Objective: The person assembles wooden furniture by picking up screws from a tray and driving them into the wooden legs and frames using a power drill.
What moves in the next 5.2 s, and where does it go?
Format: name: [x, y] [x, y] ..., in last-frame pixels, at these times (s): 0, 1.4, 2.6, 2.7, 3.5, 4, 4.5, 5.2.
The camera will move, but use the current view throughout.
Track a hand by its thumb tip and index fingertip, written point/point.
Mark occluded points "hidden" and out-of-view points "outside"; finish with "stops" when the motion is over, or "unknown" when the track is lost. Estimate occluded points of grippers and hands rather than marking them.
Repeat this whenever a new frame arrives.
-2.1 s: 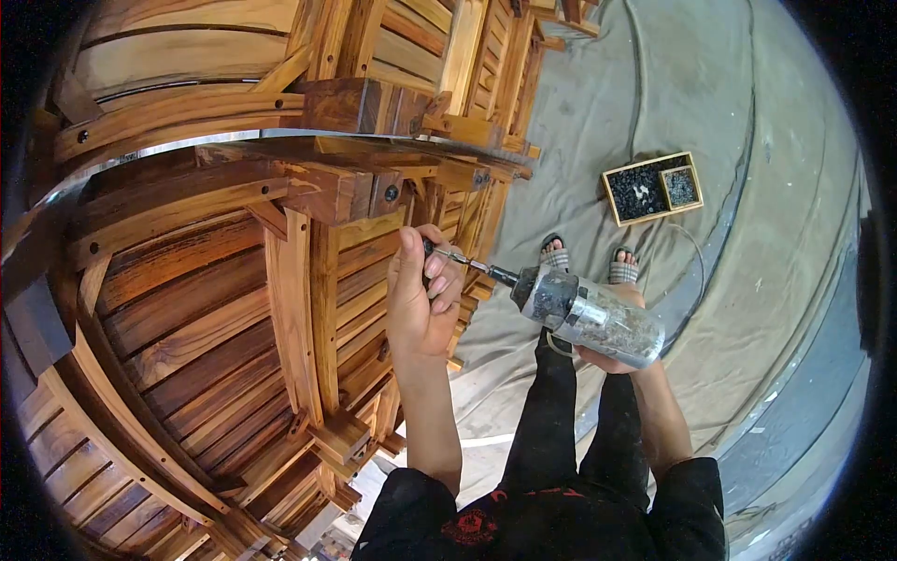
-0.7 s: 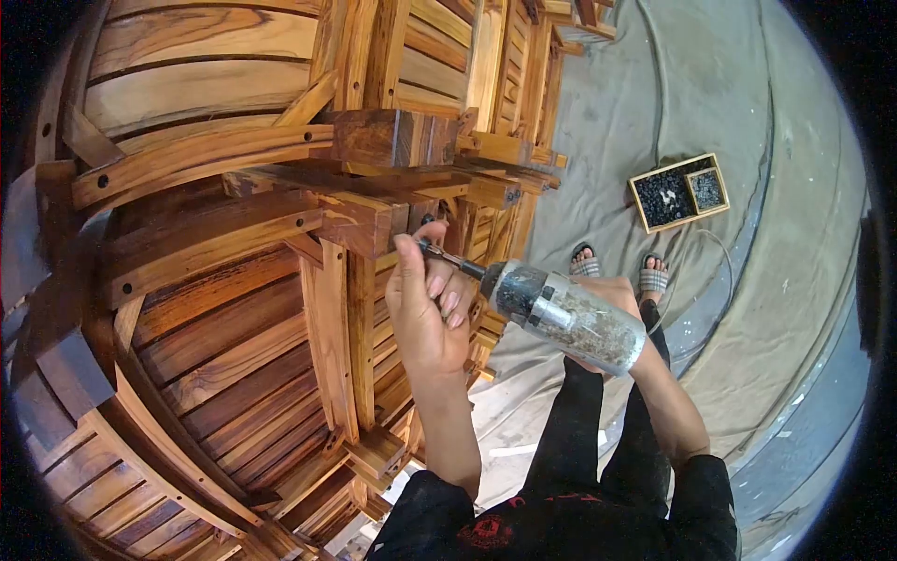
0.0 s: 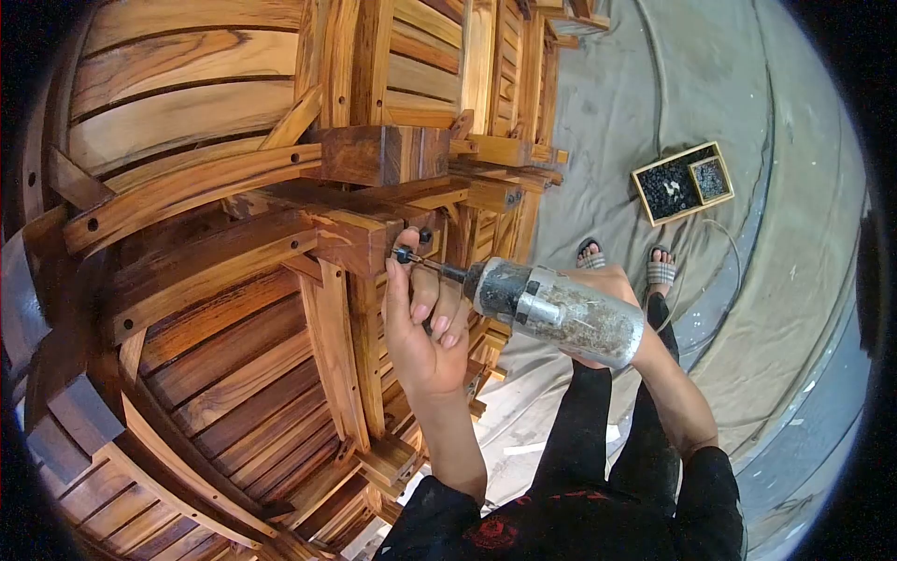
silver power drill: [558, 309] [561, 302] [544, 294] [543, 294] [629, 396] outside outside outside
handful of black plastic foot pads: hidden hidden hidden hidden [422, 457] [489, 537] [480, 553] hidden
left hand: [386, 266]/[410, 236] [326, 261]/[289, 259] [335, 268]/[291, 263] [336, 270]/[291, 264] [409, 429]/[417, 393] [469, 526]/[485, 511] [450, 560]/[460, 540] [376, 555]/[403, 560]
right hand: [552, 340]/[553, 305] [556, 322]/[547, 293] [548, 337]/[542, 294] [548, 336]/[539, 292] [623, 427]/[605, 404] outside outside outside

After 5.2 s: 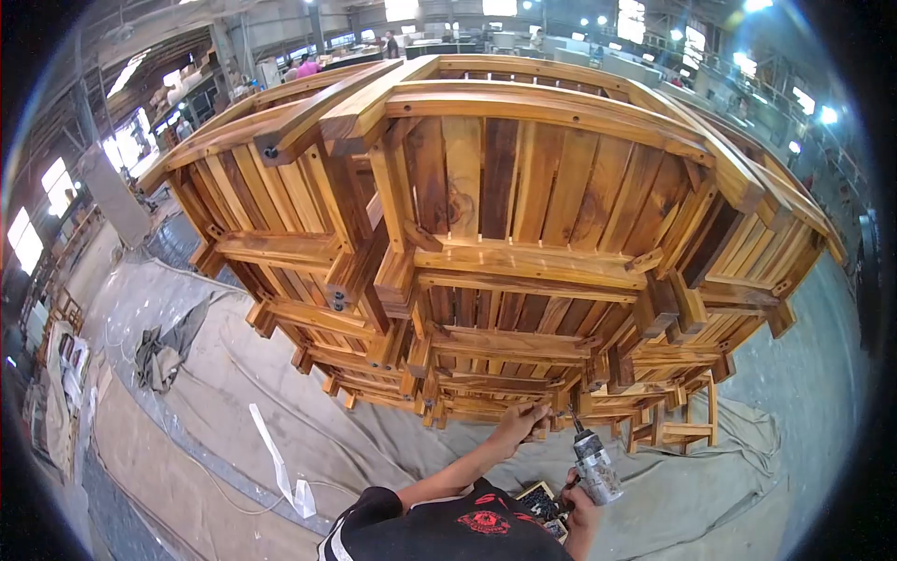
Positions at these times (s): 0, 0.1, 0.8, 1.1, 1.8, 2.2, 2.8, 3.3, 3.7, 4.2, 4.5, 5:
silver power drill: [596, 467] [596, 467] [601, 468] [604, 470] [610, 489] [605, 495] [597, 511] [603, 511] [608, 478] [619, 455] [631, 441] [634, 412]
handful of black plastic foot pads: hidden hidden hidden hidden [538, 444] [534, 431] [552, 441] [582, 434] [600, 394] [603, 380] [616, 366] [617, 362]
left hand: [545, 406]/[547, 418] [549, 403]/[552, 415] [585, 390]/[584, 405] [595, 392]/[596, 407] [558, 422]/[564, 435] [545, 420]/[551, 426] [564, 426]/[570, 437] [598, 418]/[602, 430] [614, 375]/[615, 391] [623, 364]/[622, 375] [635, 351]/[635, 362] [641, 335]/[645, 343]
right hand: [566, 493]/[577, 475] [567, 494]/[577, 477] [569, 495]/[578, 474] [569, 494]/[580, 473] [577, 501]/[587, 485] [568, 508]/[583, 489] [564, 520]/[576, 506] [573, 521]/[584, 508] [583, 485]/[593, 471] [591, 462]/[600, 450] [602, 450]/[612, 438] [612, 422]/[618, 415]

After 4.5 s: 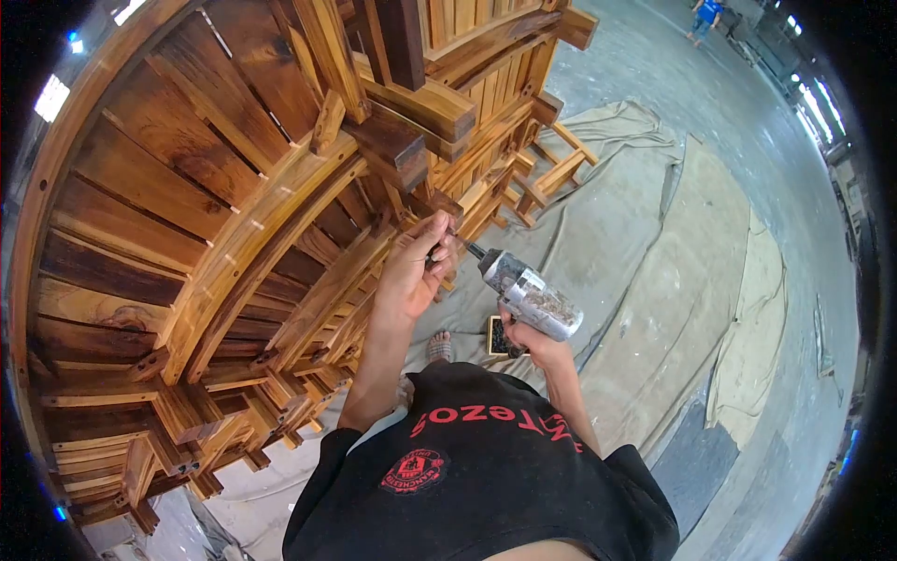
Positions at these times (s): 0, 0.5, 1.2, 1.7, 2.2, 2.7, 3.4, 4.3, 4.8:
silver power drill: [531, 295] [504, 260] [493, 258] [494, 270] [490, 262] [482, 259] [488, 261] [505, 256] [510, 252]
handful of black plastic foot pads: [430, 255] [429, 248] [427, 238] [437, 251] [433, 246] [430, 243] [420, 237] [373, 218] hidden
left hand: [436, 217]/[450, 226] [428, 186]/[444, 186] [437, 197]/[446, 182] [455, 214]/[454, 192] [451, 209]/[449, 184] [447, 205]/[449, 183] [437, 201]/[443, 180] [374, 183]/[367, 188] [381, 185]/[351, 176]
right hand: [510, 331]/[507, 311] [490, 292]/[490, 280] [484, 289]/[483, 265] [485, 298]/[491, 277] [483, 290]/[488, 273] [474, 291]/[480, 267] [474, 292]/[480, 268] [493, 288]/[488, 259] [495, 288]/[489, 259]

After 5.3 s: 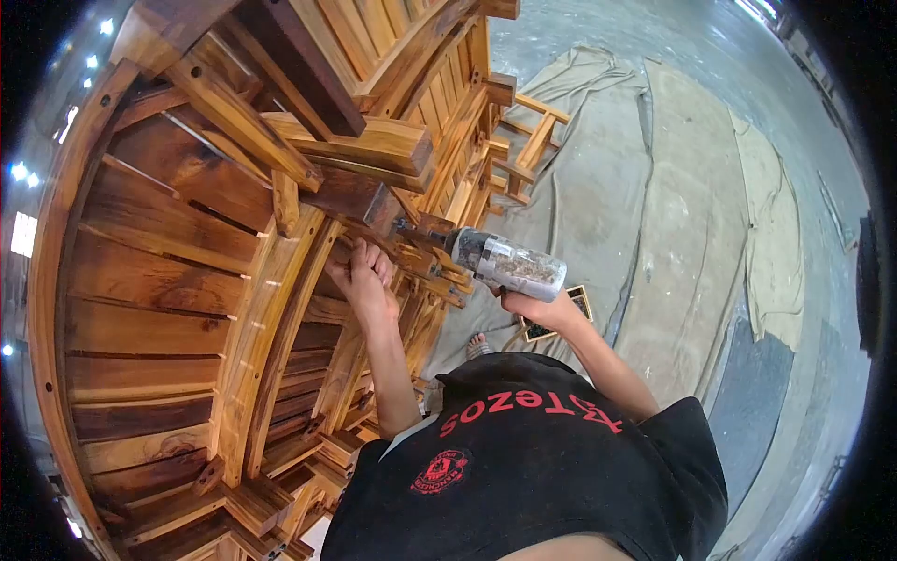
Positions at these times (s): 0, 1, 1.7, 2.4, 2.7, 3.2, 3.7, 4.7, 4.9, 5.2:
silver power drill: [507, 262] [509, 261] [507, 257] [504, 256] [509, 287] [518, 315] [517, 320] [519, 329] stops
left hand: [360, 241]/[320, 250] [362, 243]/[323, 241] [362, 247]/[321, 244] [402, 316]/[410, 311] [395, 308]/[407, 309] [387, 297]/[400, 304] [397, 291]/[416, 298] [390, 321]/[398, 317] [385, 315]/[396, 309] [387, 312]/[400, 304]
right hand: [507, 303]/[491, 272] [503, 298]/[496, 285] [501, 298]/[488, 279] [499, 303]/[494, 287] [504, 328]/[496, 314] [513, 354]/[499, 336] [515, 357]/[499, 337] [517, 362]/[507, 348] stops

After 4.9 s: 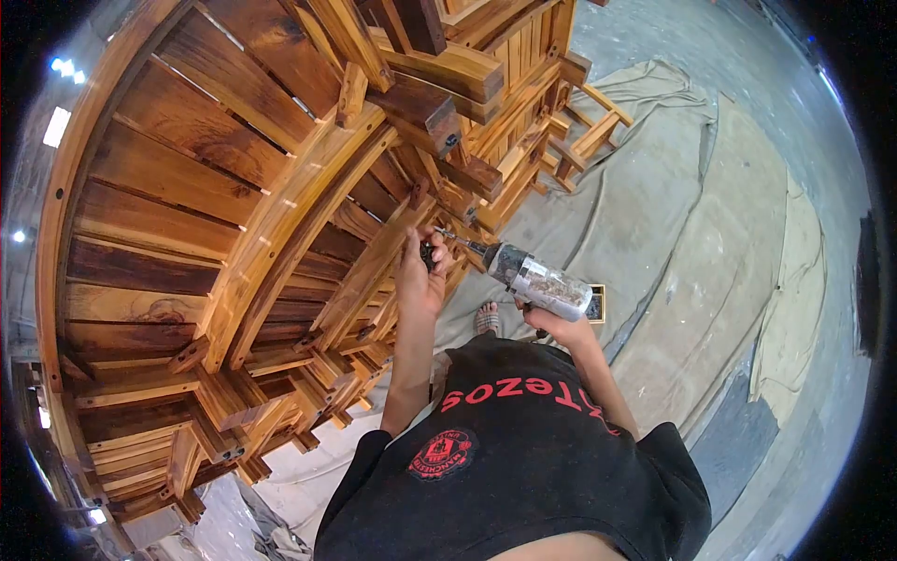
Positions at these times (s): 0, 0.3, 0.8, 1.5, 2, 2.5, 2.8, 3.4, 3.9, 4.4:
silver power drill: [540, 280] [540, 276] [537, 277] [528, 275] [539, 269] [552, 237] [550, 215] [553, 207] [558, 201] [535, 194]
handful of black plastic foot pads: [428, 255] [428, 255] [426, 253] [429, 250] [437, 244] [456, 189] [453, 178] [454, 174] hidden hidden
left hand: [414, 232]/[427, 229] [417, 231]/[432, 228] [412, 226]/[430, 219] [415, 217]/[435, 227] [429, 205]/[447, 216] [443, 150]/[471, 150] [440, 135]/[469, 121] [440, 132]/[467, 116] [396, 167]/[403, 161] [408, 166]/[391, 164]
right hand: [530, 313]/[524, 295] [532, 311]/[526, 293] [531, 311]/[525, 293] [525, 311]/[517, 287] [532, 305]/[523, 279] [539, 268]/[534, 250] [534, 248]/[531, 233] [537, 239]/[533, 225] [544, 236]/[541, 222] [522, 240]/[520, 209]

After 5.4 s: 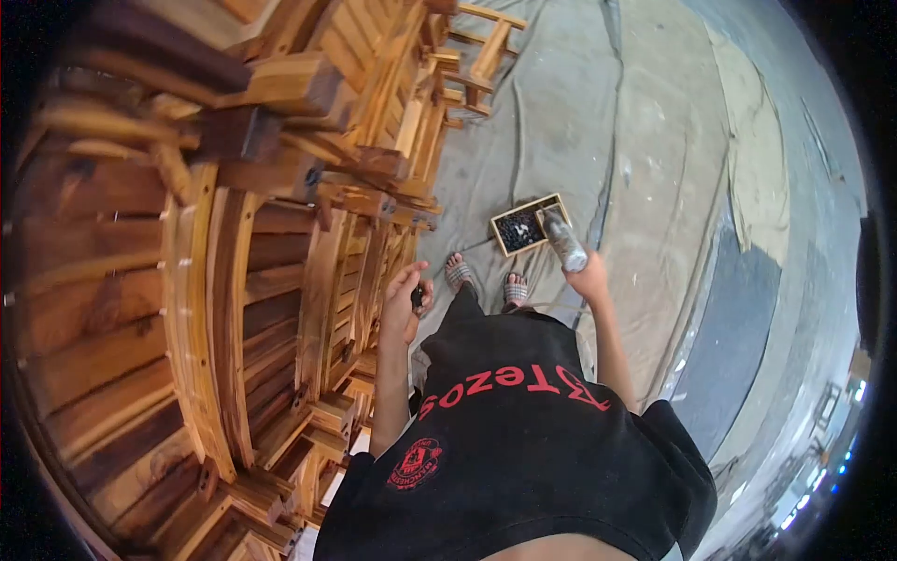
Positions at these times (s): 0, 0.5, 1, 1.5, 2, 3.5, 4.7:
silver power drill: [562, 240] [573, 353] [587, 343] [565, 270] [553, 201] [569, 208] [518, 155]
handful of black plastic foot pads: [416, 296] [466, 238] hidden hidden hidden hidden hidden
left hand: [416, 270]/[424, 264] [476, 217]/[486, 215] [502, 132]/[507, 135] [488, 109]/[485, 112] [483, 111]/[476, 112] [446, 167]/[472, 183] [259, 117]/[314, 120]
right hand: [566, 265]/[572, 249] [579, 366]/[583, 363] [580, 326]/[584, 322] [561, 273]/[563, 272] [541, 200]/[544, 203] [580, 242]/[573, 221] [515, 198]/[499, 162]

